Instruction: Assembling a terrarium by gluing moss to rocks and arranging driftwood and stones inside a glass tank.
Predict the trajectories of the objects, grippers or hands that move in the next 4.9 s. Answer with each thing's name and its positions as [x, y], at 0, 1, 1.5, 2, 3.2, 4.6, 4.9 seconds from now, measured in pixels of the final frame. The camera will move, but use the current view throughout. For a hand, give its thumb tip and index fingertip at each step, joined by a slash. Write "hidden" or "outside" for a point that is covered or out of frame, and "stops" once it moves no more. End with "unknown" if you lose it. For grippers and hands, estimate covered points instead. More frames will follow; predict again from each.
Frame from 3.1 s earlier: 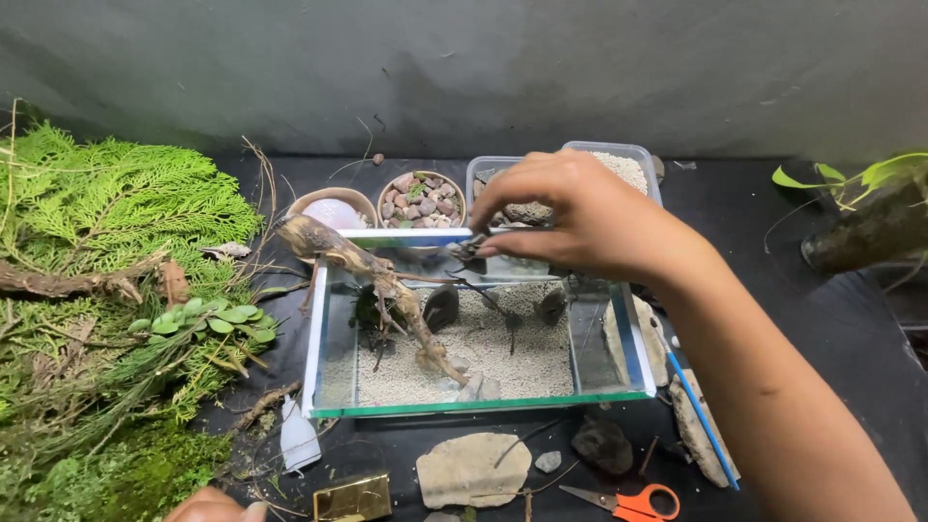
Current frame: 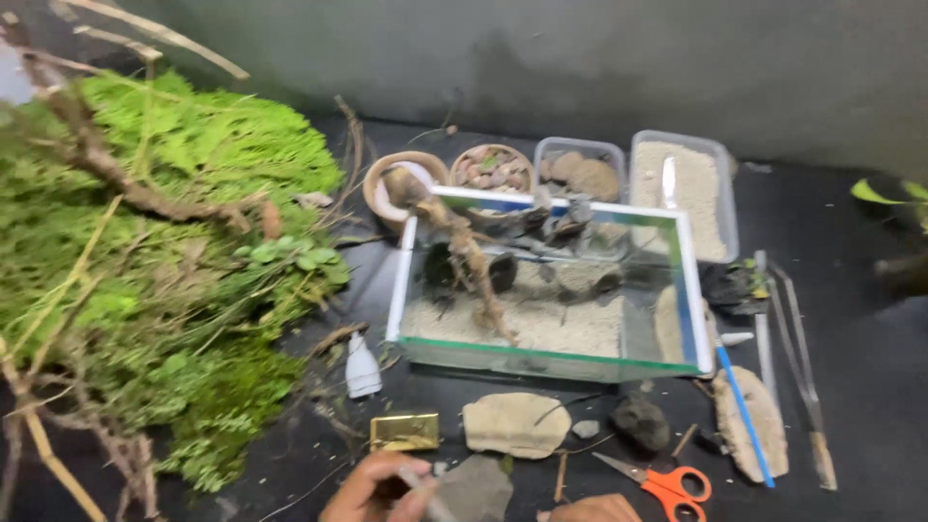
large dark gray rock: [476, 490] [476, 490] [448, 507] [444, 519] [324, 462] [518, 449] [511, 468]
gold lighter: [405, 432] [407, 434] [368, 421] stops
translucent glue stick: [425, 494] [580, 452] outside outside [451, 501] stops
flat beige stone: [516, 425] [516, 425] [516, 425] [516, 425] [500, 428] [491, 446] [491, 446]
left hand: [429, 483]/[424, 469] [400, 458]/[408, 424] [371, 456]/[347, 411] [421, 506]/[454, 456] [288, 470]/[293, 433] outside/[472, 435] outside/[472, 443]
right hand: [555, 494]/[525, 508] [579, 475]/[572, 455] outside/[473, 510] outside/[494, 521] [493, 466]/[494, 411] [514, 476]/[475, 456] [513, 480]/[464, 450]

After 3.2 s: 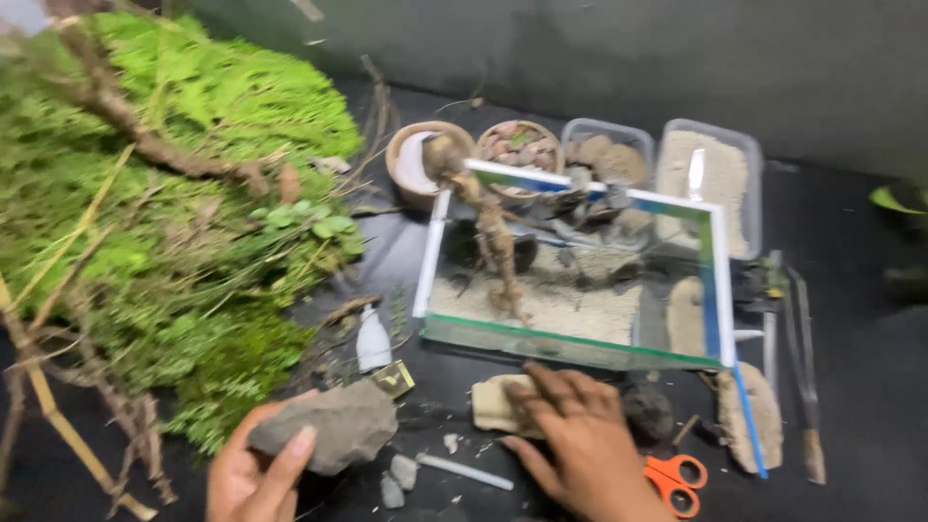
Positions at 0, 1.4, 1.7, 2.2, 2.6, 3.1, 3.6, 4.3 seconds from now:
large dark gray rock: [331, 426] [526, 429] [520, 448] [548, 462] [755, 276] [632, 275] [613, 275] [609, 279]
left hand: [306, 433]/[310, 397] [520, 501]/[503, 411] outside/[503, 418] [533, 521]/[536, 448] [489, 499]/[494, 427] [408, 467]/[408, 402] [404, 471]/[411, 403] [393, 464]/[412, 412]
right hand: [506, 441]/[510, 388] [529, 452]/[489, 429] [536, 456]/[485, 424] [572, 494]/[553, 421] [782, 306]/[829, 221] [658, 262]/[662, 245] [637, 260]/[636, 264] [677, 268]/[652, 273]

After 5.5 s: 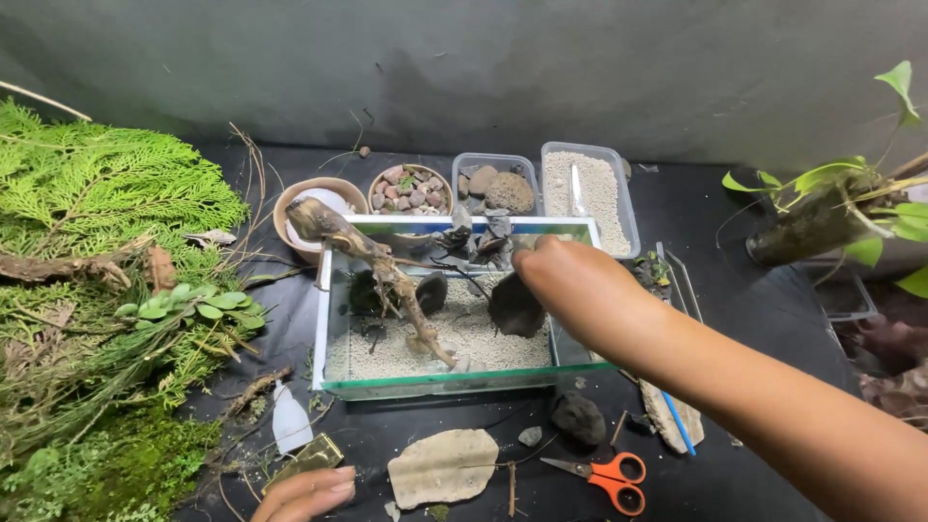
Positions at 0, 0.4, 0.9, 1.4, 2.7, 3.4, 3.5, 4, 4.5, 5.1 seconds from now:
right hand: [584, 290]/[548, 286] [555, 275]/[549, 290] [570, 274]/[549, 284] [568, 272]/[543, 281] [571, 283]/[546, 281] [575, 279]/[555, 289] [577, 282]/[557, 289] [577, 270]/[570, 279] [558, 280]/[554, 290] [541, 317]/[551, 332]

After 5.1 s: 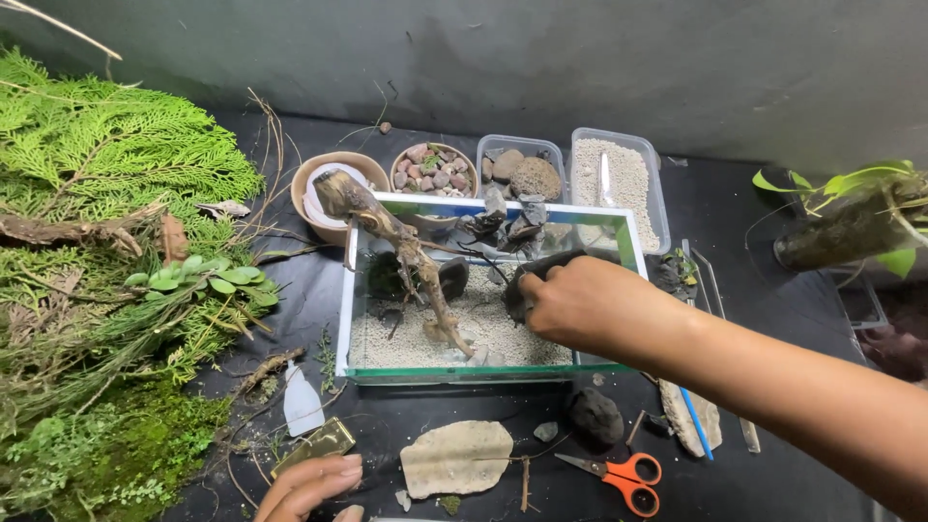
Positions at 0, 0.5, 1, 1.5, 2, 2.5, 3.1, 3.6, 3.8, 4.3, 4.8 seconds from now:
left hand: [362, 511]/[359, 464] [362, 509]/[361, 463] [363, 509]/[365, 463] [355, 514]/[362, 466] [361, 511]/[362, 467] [350, 499]/[350, 482] [342, 507]/[341, 493] [343, 513]/[342, 491] [347, 503]/[346, 486] [338, 518]/[337, 495] [318, 507]/[327, 495]
right hand: [567, 309]/[578, 325] [565, 308]/[583, 325] [562, 307]/[586, 323] [570, 311]/[587, 331] [594, 308]/[591, 323] [615, 284]/[638, 275] [594, 276]/[594, 294] [579, 275]/[590, 287] [577, 291]/[584, 315] [580, 298]/[587, 325] [572, 307]/[587, 327]

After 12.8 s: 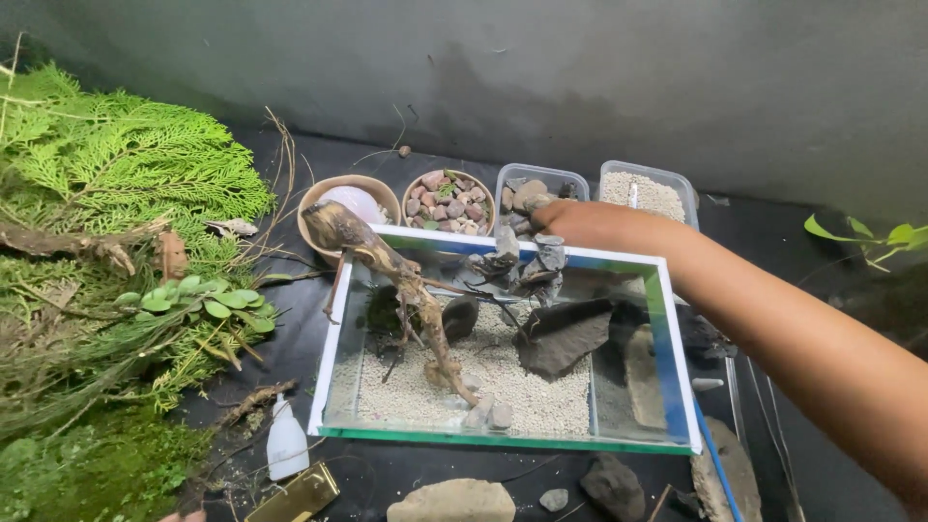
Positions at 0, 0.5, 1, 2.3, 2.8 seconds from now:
flat beige stone: [452, 503] [452, 503] [452, 503] [428, 508] [444, 511]
small gray stone shard: hidden [555, 219] hidden outside outside
right hand: [550, 269]/[541, 264] [560, 228]/[556, 205] outside outside/[357, 503] outside

